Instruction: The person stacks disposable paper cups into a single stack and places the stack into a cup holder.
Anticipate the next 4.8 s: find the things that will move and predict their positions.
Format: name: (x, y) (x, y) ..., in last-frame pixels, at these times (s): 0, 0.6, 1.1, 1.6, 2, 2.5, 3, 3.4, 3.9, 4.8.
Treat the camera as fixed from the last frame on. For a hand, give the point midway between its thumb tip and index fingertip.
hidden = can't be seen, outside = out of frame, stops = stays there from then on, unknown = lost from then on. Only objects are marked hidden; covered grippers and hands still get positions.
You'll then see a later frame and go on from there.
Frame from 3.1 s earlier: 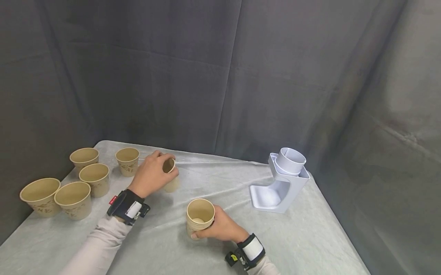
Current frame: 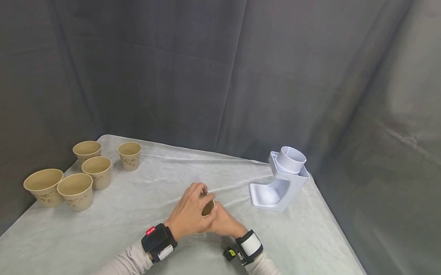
tan paper cup: (76, 192) (76, 192) (76, 192) (76, 192) (84, 187) (84, 187) (81, 185) (79, 184) (90, 175) (150, 171)
left hand: (215, 199) (216, 197) (161, 159) (107, 168) (99, 177) (97, 179) (94, 176) (93, 174) (107, 167) (161, 162)

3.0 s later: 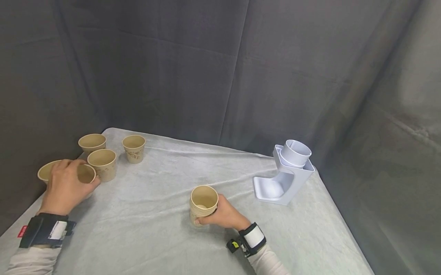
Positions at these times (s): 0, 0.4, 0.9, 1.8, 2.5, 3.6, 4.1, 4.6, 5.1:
tan paper cup: (86, 178) (85, 177) (95, 168) (153, 165) (193, 174) (209, 198) stops
left hand: (99, 170) (98, 168) (111, 161) (164, 155) (201, 165) (220, 191) (221, 195) (221, 198) (220, 192)

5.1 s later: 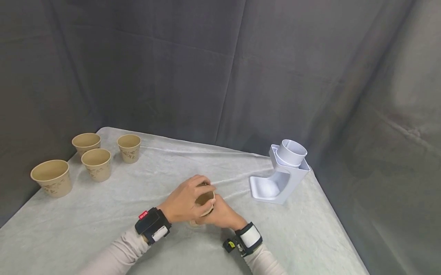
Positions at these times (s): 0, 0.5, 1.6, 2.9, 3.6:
tan paper cup: (52, 178) (52, 178) (52, 178) (59, 177) (77, 143)
left hand: (216, 192) (175, 148) (74, 154) (75, 162) (88, 130)

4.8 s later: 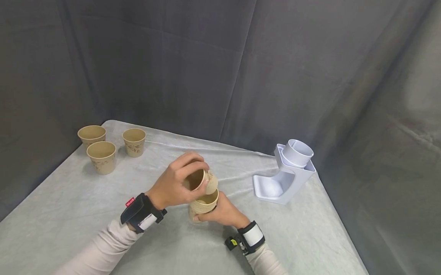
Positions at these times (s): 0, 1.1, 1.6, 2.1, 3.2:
tan paper cup: (201, 182) (207, 193) (210, 196) (211, 197) (204, 194)
left hand: (209, 174) (220, 185) (221, 191) (221, 191) (170, 145)

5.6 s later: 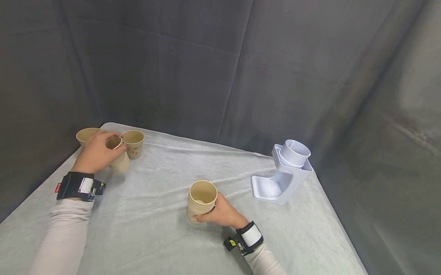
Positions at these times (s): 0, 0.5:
tan paper cup: (118, 154) (143, 146)
left hand: (131, 140) (153, 134)

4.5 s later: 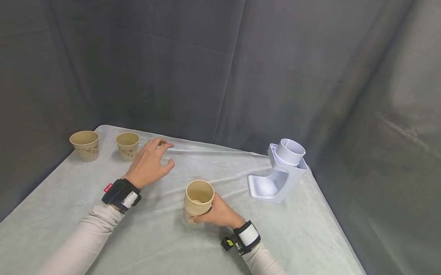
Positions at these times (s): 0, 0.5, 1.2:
left hand: (177, 152) (150, 141) (144, 139)

